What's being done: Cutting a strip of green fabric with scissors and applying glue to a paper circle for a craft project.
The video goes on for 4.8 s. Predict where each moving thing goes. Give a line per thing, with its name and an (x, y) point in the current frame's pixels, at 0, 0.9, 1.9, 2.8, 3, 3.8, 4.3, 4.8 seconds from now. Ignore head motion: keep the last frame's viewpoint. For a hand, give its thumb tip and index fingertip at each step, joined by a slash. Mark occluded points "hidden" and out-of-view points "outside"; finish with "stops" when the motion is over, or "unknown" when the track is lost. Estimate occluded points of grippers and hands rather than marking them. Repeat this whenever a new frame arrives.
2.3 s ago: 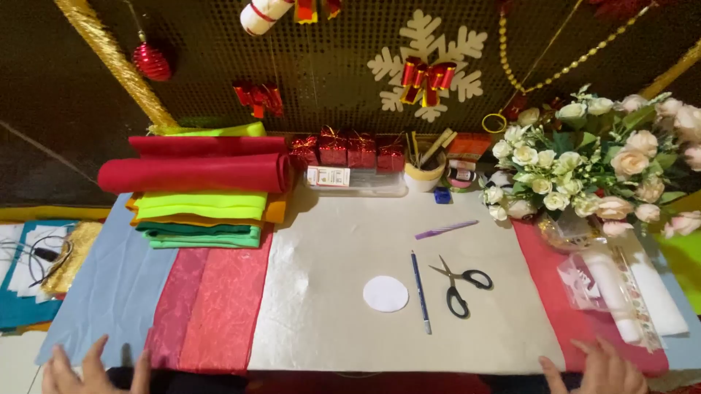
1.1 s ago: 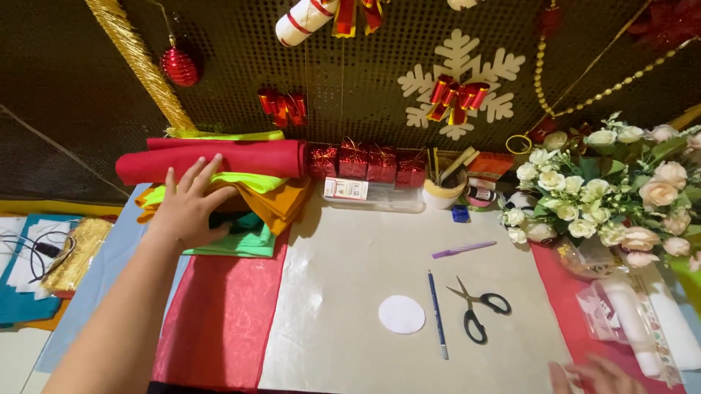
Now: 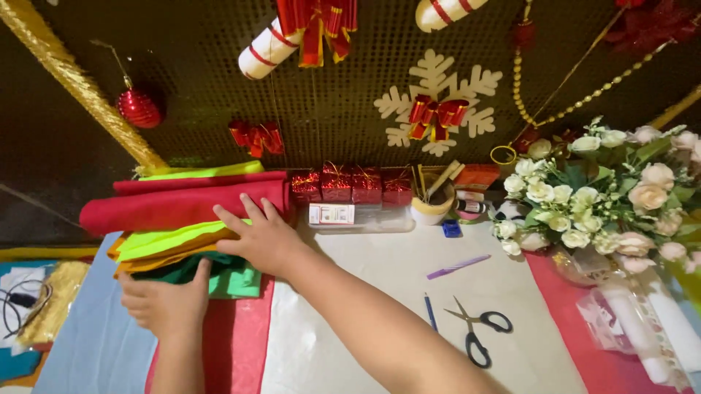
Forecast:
dark green felt sheet: (197, 266) (193, 263) (53, 273) outside outside outside outside outside
folded yellow and orange felt stack: (181, 244) (179, 243) (201, 252) stops
left hand: (205, 261)/(127, 273) (217, 277)/(230, 258) (6, 353)/outside (224, 341)/(251, 309) (250, 340)/(272, 322) (191, 393)/(224, 350) (296, 374)/(291, 354) (267, 365)/(267, 362)
right hand: (242, 244)/(227, 245) (232, 221)/(199, 203) (242, 235)/(209, 216) (382, 326)/(380, 314) (374, 343)/(384, 319) (386, 324)/(395, 306) (373, 344)/(378, 327) (377, 346)/(379, 332)

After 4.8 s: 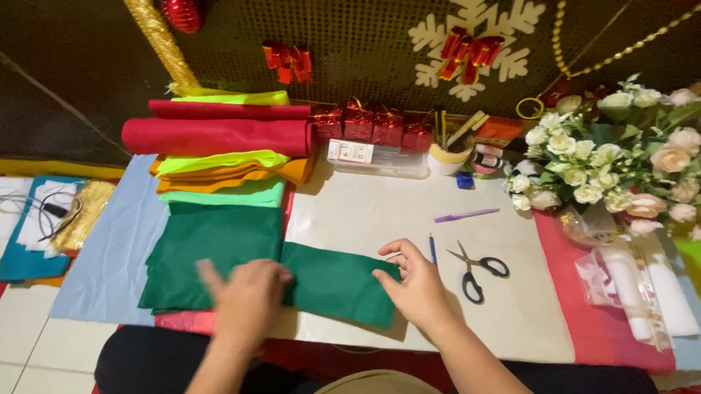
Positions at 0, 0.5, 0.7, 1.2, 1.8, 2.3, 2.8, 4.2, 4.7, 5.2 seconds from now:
dark green felt sheet: (241, 257) (241, 262) (242, 257) (270, 272) (298, 277) (304, 277) stops
black-handled scissors: (473, 267) (473, 267) (473, 267) (473, 267) (474, 271) (489, 299) (481, 284) (472, 331) (467, 331) (460, 327)
right hand: (377, 272)/(380, 260) (370, 282)/(378, 261) (370, 294)/(372, 272) (454, 291)/(463, 273) (477, 290)/(491, 276) (462, 294)/(480, 279) (451, 287)/(477, 273) (453, 348)/(486, 353) (447, 352)/(481, 353) (442, 349)/(479, 351)

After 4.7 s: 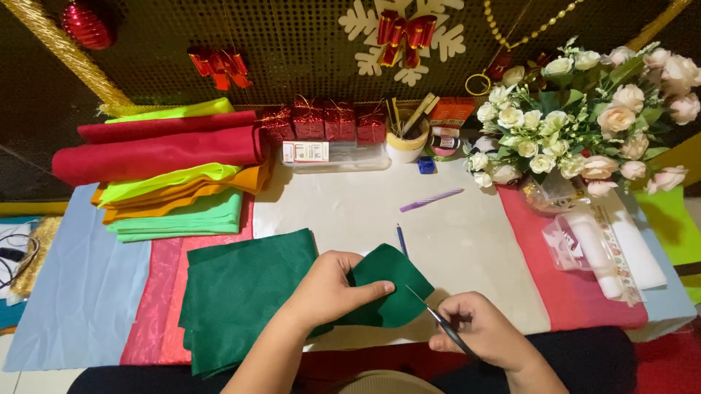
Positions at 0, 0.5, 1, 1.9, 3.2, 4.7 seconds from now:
dark green felt sheet: (266, 294) (266, 294) (266, 295) (264, 296) (262, 296) (193, 227)
black-handled scissors: (439, 318) (434, 315) (429, 309) (419, 307) (408, 303) (459, 249)
left hand: (392, 286)/(372, 297) (392, 288)/(376, 296) (395, 290)/(371, 303) (395, 299)/(376, 307) (393, 286)/(363, 304) (184, 229)/(162, 187)
right hand: (423, 342)/(457, 338) (419, 339)/(454, 336) (413, 332)/(451, 330) (402, 329)/(437, 330) (394, 326)/(425, 326) (375, 302)/(376, 291)

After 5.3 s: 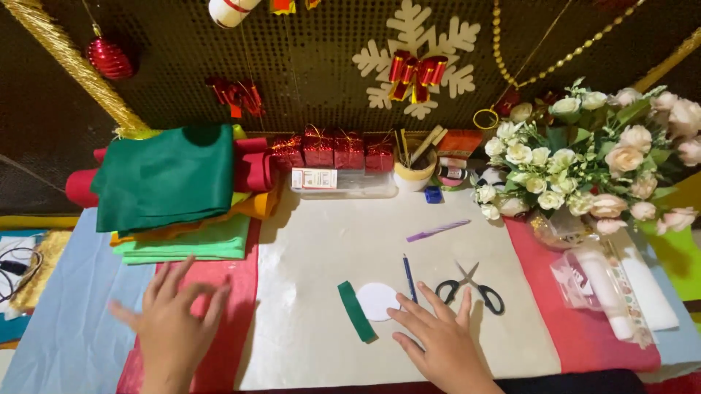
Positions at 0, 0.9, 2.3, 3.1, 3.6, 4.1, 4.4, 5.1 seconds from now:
narrow green felt strip: (356, 311) (349, 311) (471, 299) (493, 298) (497, 299) (493, 297) (497, 300) (453, 316)
left hand: (227, 291)/(217, 291) (244, 302)/(205, 277) (135, 310)/(106, 312) (136, 309)/(124, 312) (138, 309)/(128, 312) (124, 313)/(126, 315) (122, 316)/(129, 321) (361, 301)/(363, 278)
right hand: (393, 337)/(388, 315) (361, 333)/(372, 338) (475, 310)/(483, 298) (493, 313)/(497, 307) (497, 312)/(501, 302) (498, 309)/(500, 301) (502, 310)/(505, 303) (465, 316)/(476, 303)

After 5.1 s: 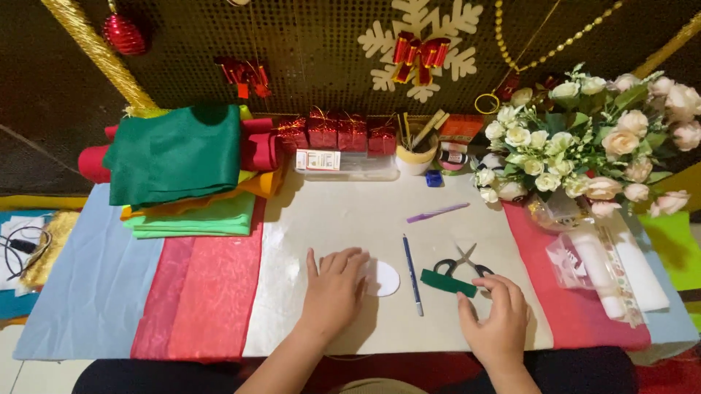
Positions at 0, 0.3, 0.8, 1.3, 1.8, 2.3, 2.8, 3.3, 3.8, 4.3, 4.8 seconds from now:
black-handled scissors: (464, 262) (464, 262) (464, 262) (464, 262) (464, 262) (466, 265) (471, 233) (493, 334) (455, 346) (447, 340) (448, 340)
white circle cutout: (380, 278) (380, 280) (379, 276) (399, 272) (408, 271) (387, 252) (392, 255) (401, 269) (423, 301) stops
white circle cutout: hidden hidden (371, 291) (395, 309) (391, 316) (369, 293) (371, 303) (358, 325) (375, 369) (367, 362) (373, 361)
left hand: (362, 280)/(365, 258) (369, 283)/(369, 262) (373, 282)/(369, 270) (381, 316)/(381, 275) (388, 308)/(388, 284) (375, 288)/(388, 266) (380, 295)/(392, 269) (385, 317)/(396, 280) (406, 350)/(420, 313) stops
right hand: (462, 297)/(474, 284) (448, 296)/(459, 284) (404, 292)/(414, 276) (407, 278)/(420, 263) (410, 288)/(433, 265) (478, 278)/(491, 285) (487, 249)/(495, 240) (487, 362)/(477, 325) (455, 382)/(438, 335) (454, 381)/(440, 321) (450, 379)/(473, 349)

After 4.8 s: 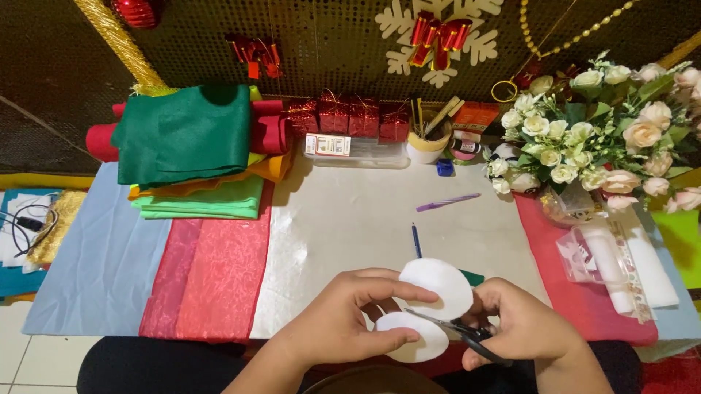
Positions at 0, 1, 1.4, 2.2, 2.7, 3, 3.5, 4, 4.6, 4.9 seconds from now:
black-handled scissors: (456, 326) (441, 271) (429, 263) (455, 264) (422, 287) (407, 300) (417, 307) (417, 306) (420, 309) (429, 309)
white circle cutout: (435, 288) (349, 227) (330, 231) (386, 260) (367, 278) (361, 285) (371, 312) stops
white circle cutout: (411, 337) (386, 273) (384, 264) stops
left hand: (418, 336)/(436, 299) (346, 249)/(349, 233) (323, 247)/(324, 229) (370, 276)/(354, 241) (367, 268)/(349, 248) (363, 273)/(336, 262) (383, 298)/(364, 279) (385, 304)/(366, 285) (382, 304)/(363, 287) (381, 307)/(361, 290)
right hand: (456, 365)/(481, 336) (406, 286)/(429, 261) (400, 271)/(430, 251) (404, 267)/(430, 255) (380, 307)/(392, 275) (390, 326)/(393, 312) (395, 343)/(446, 321) (395, 346)/(446, 328) (400, 348)/(452, 328) (411, 346)/(461, 327)

